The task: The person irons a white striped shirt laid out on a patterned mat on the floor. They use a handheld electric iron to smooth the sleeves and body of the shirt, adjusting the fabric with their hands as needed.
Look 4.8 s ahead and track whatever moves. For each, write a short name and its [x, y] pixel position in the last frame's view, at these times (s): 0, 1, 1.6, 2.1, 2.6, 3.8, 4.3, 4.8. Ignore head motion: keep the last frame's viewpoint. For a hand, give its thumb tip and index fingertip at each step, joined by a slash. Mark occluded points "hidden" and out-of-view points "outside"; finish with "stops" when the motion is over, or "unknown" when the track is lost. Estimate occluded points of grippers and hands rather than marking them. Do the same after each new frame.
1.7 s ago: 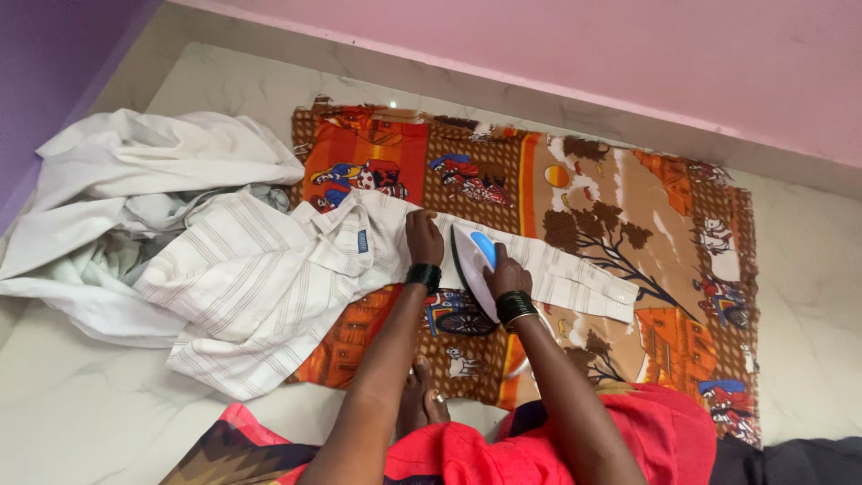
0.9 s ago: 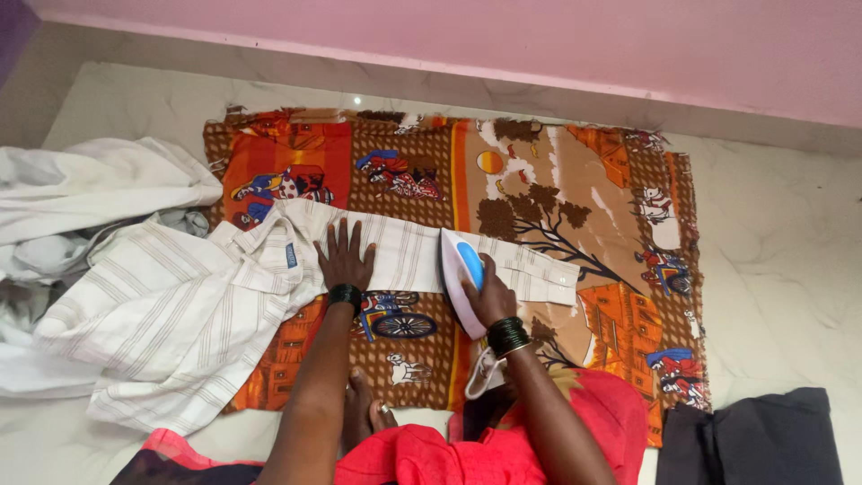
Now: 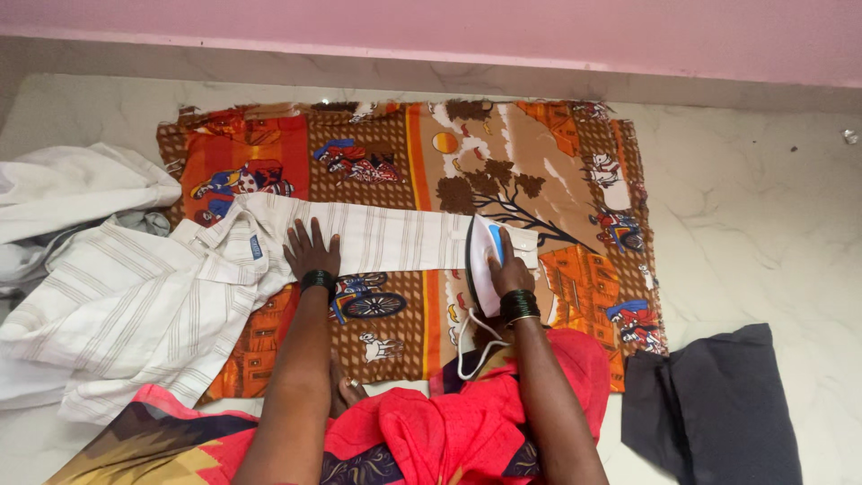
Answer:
white and blue electric iron: [485, 263] [501, 259] [490, 239] [479, 253] [473, 272] [567, 269] [549, 268] [548, 262]
right hand: [488, 262]/[504, 229] [501, 255]/[525, 231] [490, 226]/[501, 226] [479, 238]/[493, 238] [474, 255]/[492, 260] [563, 262]/[580, 257] [553, 258]/[568, 253] [552, 257]/[569, 248]

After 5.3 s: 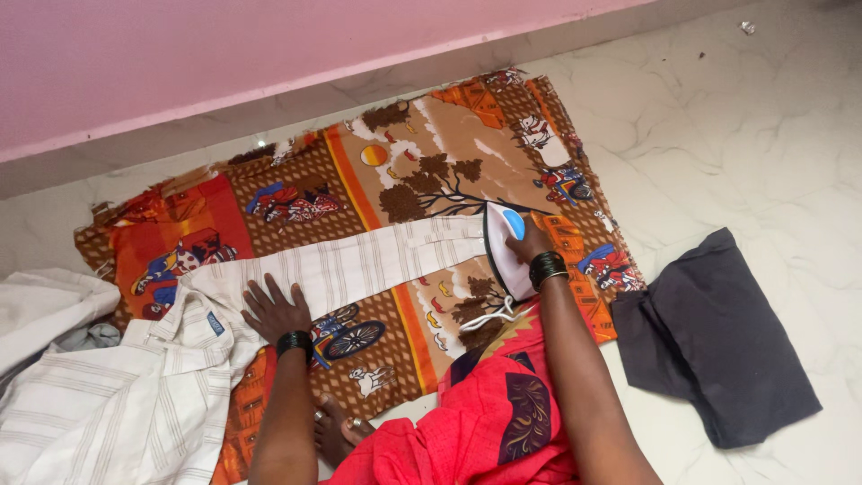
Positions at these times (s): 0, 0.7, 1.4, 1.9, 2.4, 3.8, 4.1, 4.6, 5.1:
white and blue electric iron: [506, 248] [518, 234] [467, 248] [458, 262] [421, 268] [459, 246] [452, 250] [445, 253] [440, 252]
right hand: [506, 235]/[519, 220] [514, 223]/[536, 212] [460, 237]/[478, 229] [451, 249]/[468, 239] [411, 258]/[427, 240] [462, 256]/[476, 211] [457, 259]/[470, 213] [450, 259]/[459, 213] [444, 260]/[451, 213]

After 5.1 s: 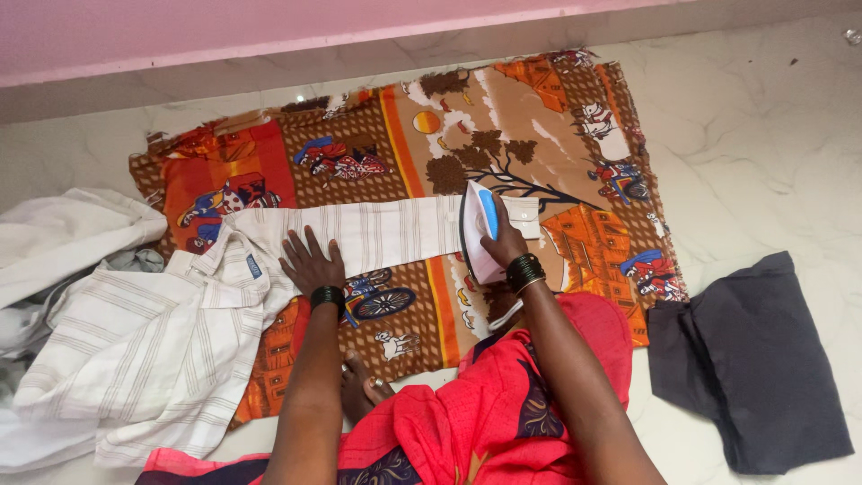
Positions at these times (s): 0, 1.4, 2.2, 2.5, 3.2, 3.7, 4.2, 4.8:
white and blue electric iron: [482, 230] [401, 257] [500, 246] [574, 267] [580, 283] [590, 272] stops
white striped shirt: [179, 323] [179, 323] [179, 323] [186, 337] [184, 334] [183, 238] [169, 244] [145, 254]
left hand: [332, 243]/[304, 227] [327, 244]/[300, 229] [335, 257]/[310, 238] [271, 249]/[253, 242] [258, 281]/[247, 271] outside unknown
right hand: [484, 240]/[499, 194] [411, 269]/[398, 218] [500, 246]/[525, 205] [565, 247]/[621, 230] [572, 221]/[642, 238] [470, 247]/[471, 230] [263, 337]/[268, 259] [305, 266]/[305, 267]

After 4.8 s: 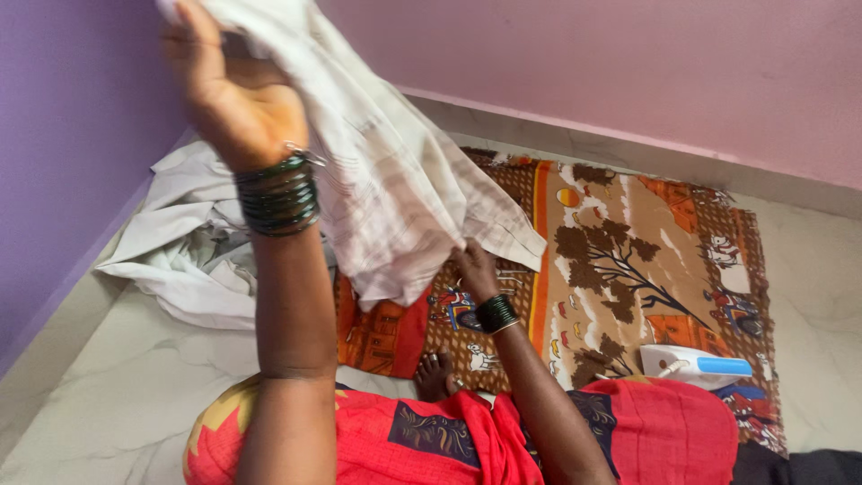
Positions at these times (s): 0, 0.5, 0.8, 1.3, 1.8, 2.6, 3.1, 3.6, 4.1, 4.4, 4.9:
white striped shirt: [391, 182] [422, 165] [535, 181] [474, 279] [465, 267] [470, 246] [503, 241] [495, 245] [509, 231] [503, 227] [495, 224]
left hand: [186, 15]/outside [208, 100]/[120, 89] [453, 51]/outside [433, 252]/[421, 235] [406, 271]/[389, 235] [370, 162]/[355, 145] [461, 260]/[454, 261] [425, 265]/[420, 248] [403, 203]/[397, 194] [393, 245]/[381, 241] [424, 226]/[430, 207]
right hand: [455, 246]/[452, 247] [781, 220]/[770, 229] [860, 180]/outside [527, 306]/[536, 297] [506, 333]/[505, 327] [529, 279]/[532, 265] [582, 246]/[583, 236] [555, 296]/[556, 298] [565, 306]/[557, 299] [561, 285]/[561, 282] [563, 292]/[562, 295]

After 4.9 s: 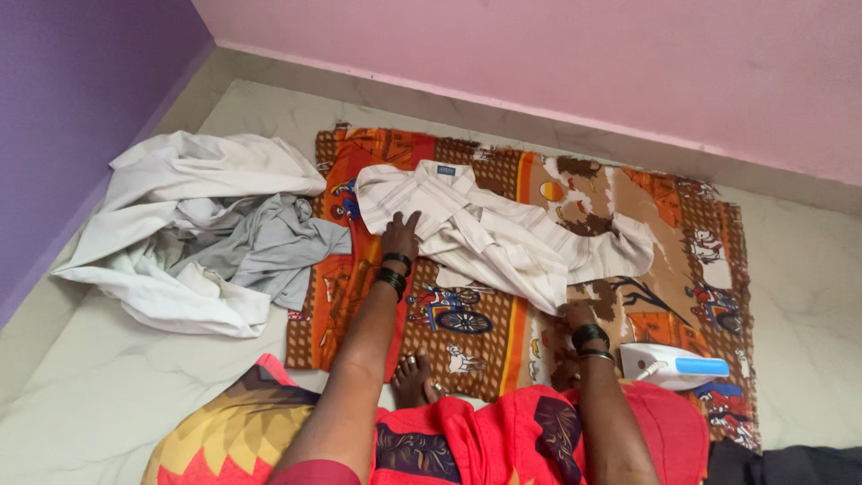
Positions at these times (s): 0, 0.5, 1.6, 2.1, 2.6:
left hand: [409, 236]/[416, 215] [416, 226]/[418, 220] [412, 217]/[395, 215] [368, 170]/[367, 168] [415, 249]/[396, 257]

